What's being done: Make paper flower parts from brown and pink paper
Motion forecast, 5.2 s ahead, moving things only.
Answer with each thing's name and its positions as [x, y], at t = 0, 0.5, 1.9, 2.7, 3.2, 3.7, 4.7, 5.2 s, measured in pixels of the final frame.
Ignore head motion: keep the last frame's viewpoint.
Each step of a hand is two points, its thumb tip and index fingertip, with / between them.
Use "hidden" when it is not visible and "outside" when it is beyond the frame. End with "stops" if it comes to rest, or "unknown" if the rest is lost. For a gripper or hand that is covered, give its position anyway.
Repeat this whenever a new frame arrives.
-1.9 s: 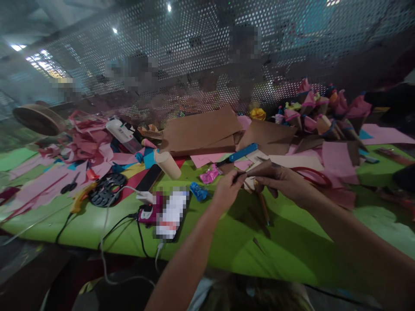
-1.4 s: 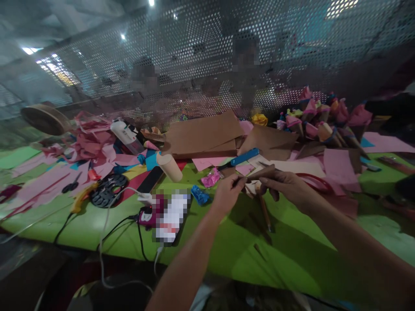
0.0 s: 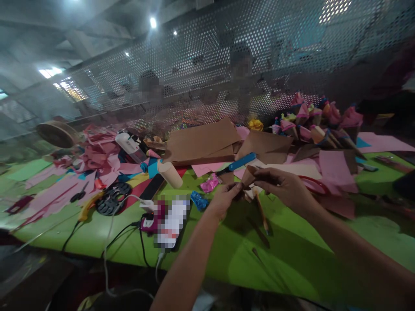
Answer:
small brown paper cone: [249, 176] [250, 177] [250, 184] [248, 184] [248, 184] [250, 184] [253, 191] [257, 194]
pink hot glue gun: hidden hidden hidden hidden [403, 241] [403, 241] outside outside
left hand: [245, 183]/[246, 191] [246, 183]/[248, 191] [248, 187]/[246, 186] [245, 186]/[243, 186] [244, 183]/[243, 185] [247, 182]/[246, 185] [252, 191]/[249, 192] [256, 194]/[255, 194]
right hand: [253, 182]/[251, 178] [254, 180]/[253, 182] [249, 191]/[250, 184] unknown

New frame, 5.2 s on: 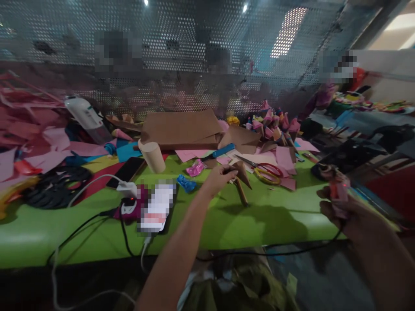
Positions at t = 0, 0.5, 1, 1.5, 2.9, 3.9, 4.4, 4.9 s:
pink hot glue gun: [338, 187] [292, 176] [282, 177] stops
right hand: [329, 200]/[325, 194] [283, 184]/[280, 187] [277, 183]/[271, 187] [276, 185]/[271, 189] [275, 185]/[273, 192] [273, 184]/[271, 192] stops

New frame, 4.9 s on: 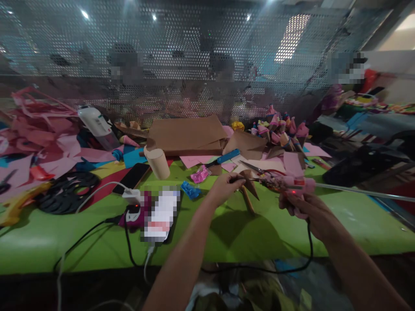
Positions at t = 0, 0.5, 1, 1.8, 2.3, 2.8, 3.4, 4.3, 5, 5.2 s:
small brown paper cone: [250, 184] [250, 184] [249, 182] [212, 163] [199, 172] [196, 176] [188, 177] stops
pink hot glue gun: [292, 186] [293, 185] [304, 184] [339, 187] hidden hidden [334, 191] stops
pink paper sheet: [195, 161] [195, 161] [195, 161] [195, 161] [195, 161] [195, 161] [195, 161] [195, 161] [195, 161] [183, 152]
left hand: [247, 181]/[247, 184] [247, 181]/[248, 185] [245, 179]/[243, 181] [205, 162]/[202, 165] [196, 165]/[194, 171] [192, 168]/[193, 167] [225, 177]/[227, 173] [251, 205]/[248, 189] [252, 203]/[244, 185] [250, 200]/[244, 186]
right hand: [283, 192]/[278, 199] [283, 191]/[277, 197] [294, 191]/[288, 193] [329, 188]/[336, 196] unknown

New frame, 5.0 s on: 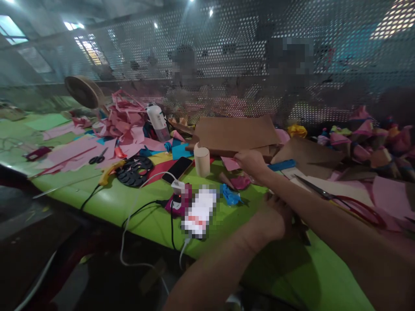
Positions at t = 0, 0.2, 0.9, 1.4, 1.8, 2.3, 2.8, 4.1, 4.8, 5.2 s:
pink paper sheet: [231, 163] [239, 155] [255, 132] [291, 165] [300, 172] [282, 218] [289, 246] [304, 258] [294, 255] [291, 257]
left hand: [306, 229]/[296, 203] [303, 224]/[295, 205] [281, 192]/[277, 174] [274, 168]/[257, 156] [266, 189]/[246, 185] [268, 254]/[251, 246] [265, 279]/[272, 277] [256, 244]/[264, 229] stops
right hand: [237, 158]/[235, 161] [241, 148]/[241, 151] [283, 109]/[293, 115] [407, 180]/[411, 182] [330, 215]/[320, 204] [331, 213]/[319, 195] [376, 305]/[349, 275] [359, 292]/[341, 268] [357, 284]/[338, 263] [361, 287]/[340, 261]

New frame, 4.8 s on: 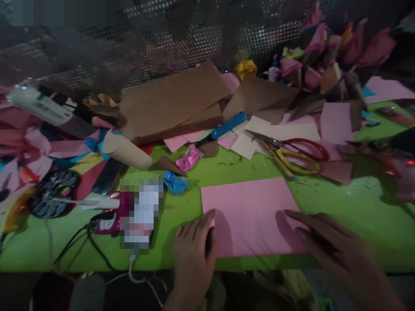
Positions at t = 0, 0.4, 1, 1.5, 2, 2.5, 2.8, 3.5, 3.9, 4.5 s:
pink paper sheet: [252, 217] [250, 218] [248, 219] [249, 217] [252, 212] [254, 214] [258, 212] [253, 216] [255, 219] [324, 204]
left hand: [208, 229]/[215, 212] [210, 231]/[215, 214] [208, 232]/[215, 212] [210, 230]/[215, 209] [235, 256]/[257, 237] [245, 272]/[262, 247] [242, 268]/[244, 239] [225, 271]/[238, 245] [212, 271]/[219, 248] [226, 242]/[201, 188]
right hand: [299, 232]/[285, 214] [301, 233]/[285, 215] [303, 233]/[286, 217] [301, 232]/[286, 216] [300, 231]/[284, 213] [306, 231]/[295, 213] [249, 282]/[238, 256] [291, 267]/[296, 252] [298, 263]/[297, 255] [386, 275]/[384, 260]

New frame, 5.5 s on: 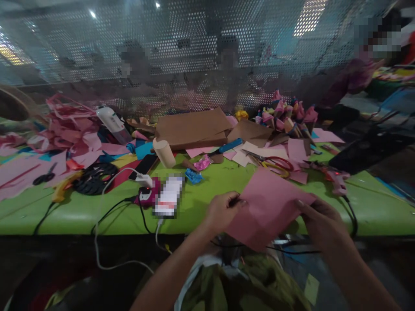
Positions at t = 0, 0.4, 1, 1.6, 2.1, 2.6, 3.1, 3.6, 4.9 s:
pink paper sheet: [267, 207] [264, 210] [244, 202] [232, 192] [236, 188] stops
left hand: [245, 203]/[238, 210] [243, 203]/[238, 209] [227, 184]/[226, 187] [244, 211]/[244, 192] [244, 209]/[246, 191] [243, 210]/[245, 194] [242, 212]/[246, 197] [244, 214]/[247, 198] [246, 215]/[247, 200]
right hand: [294, 199]/[295, 196] [291, 200]/[296, 200] [269, 197]/[270, 189] [278, 185]/[273, 180] [267, 183]/[262, 182] [265, 185]/[259, 179] [271, 183]/[266, 178] [267, 170]/[261, 164] [235, 145]/[231, 141]

